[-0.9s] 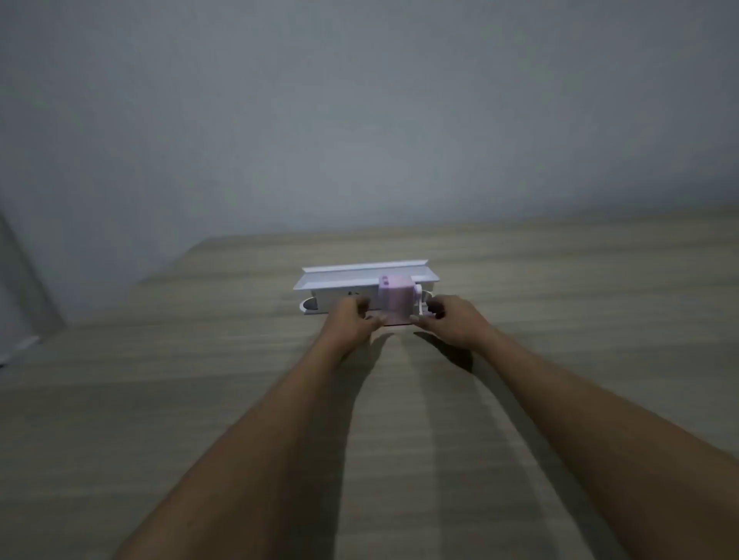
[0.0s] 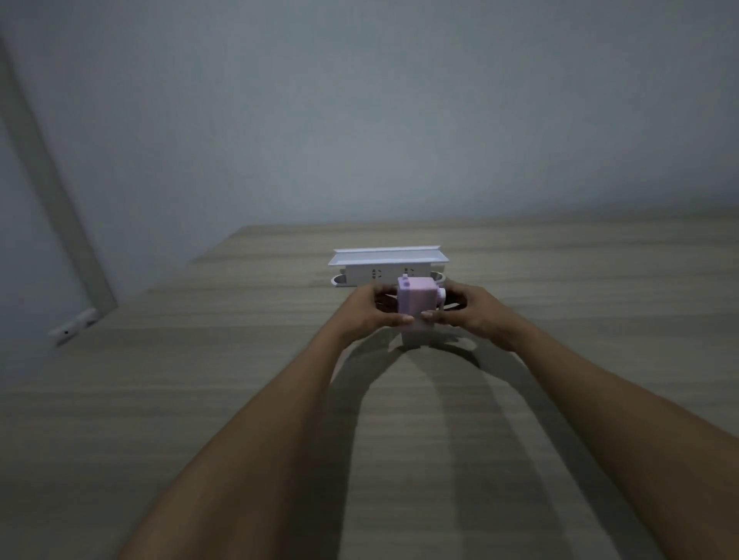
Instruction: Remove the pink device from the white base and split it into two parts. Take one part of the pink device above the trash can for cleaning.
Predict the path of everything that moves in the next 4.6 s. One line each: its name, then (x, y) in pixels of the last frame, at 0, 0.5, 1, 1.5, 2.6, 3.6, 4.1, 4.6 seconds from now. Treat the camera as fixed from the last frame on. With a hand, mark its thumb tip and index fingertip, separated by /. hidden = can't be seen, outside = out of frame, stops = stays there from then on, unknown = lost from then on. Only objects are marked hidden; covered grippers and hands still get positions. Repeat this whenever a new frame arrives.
pink pencil sharpener body: (418, 299) (422, 345) stops
small pink shavings drawer: hidden hidden (395, 362) (357, 356) outside outside outside outside
left hand: (407, 324)/(402, 296) (414, 381)/(398, 342) (396, 379)/(380, 341) (342, 379)/(329, 334) outside outside outside outside
right hand: (426, 319)/(423, 290) (432, 369)/(432, 337) (435, 371)/(433, 338) (445, 377)/(469, 317) outside outside unknown

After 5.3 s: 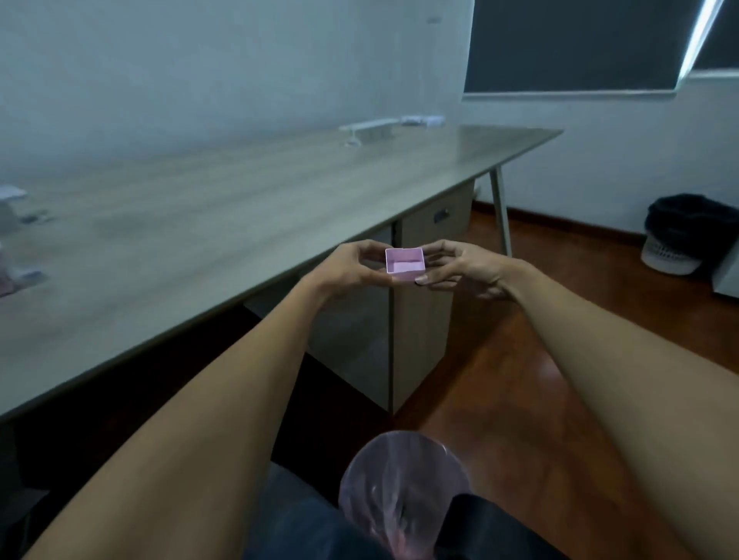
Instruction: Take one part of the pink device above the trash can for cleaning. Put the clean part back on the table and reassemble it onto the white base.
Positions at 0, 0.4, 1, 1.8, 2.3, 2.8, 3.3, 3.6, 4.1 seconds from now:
pink pencil sharpener body: (5, 275) (5, 275) (5, 275) (5, 275) outside outside outside outside outside
small pink shavings drawer: (405, 263) (316, 183) (19, 127) outside outside hidden hidden hidden hidden
left hand: (399, 284)/(396, 256) (304, 208)/(302, 180) (21, 148)/(2, 125) outside outside outside outside outside outside
right hand: (424, 288)/(415, 259) (336, 208)/(325, 176) (61, 156)/(42, 125) outside outside outside outside outside outside

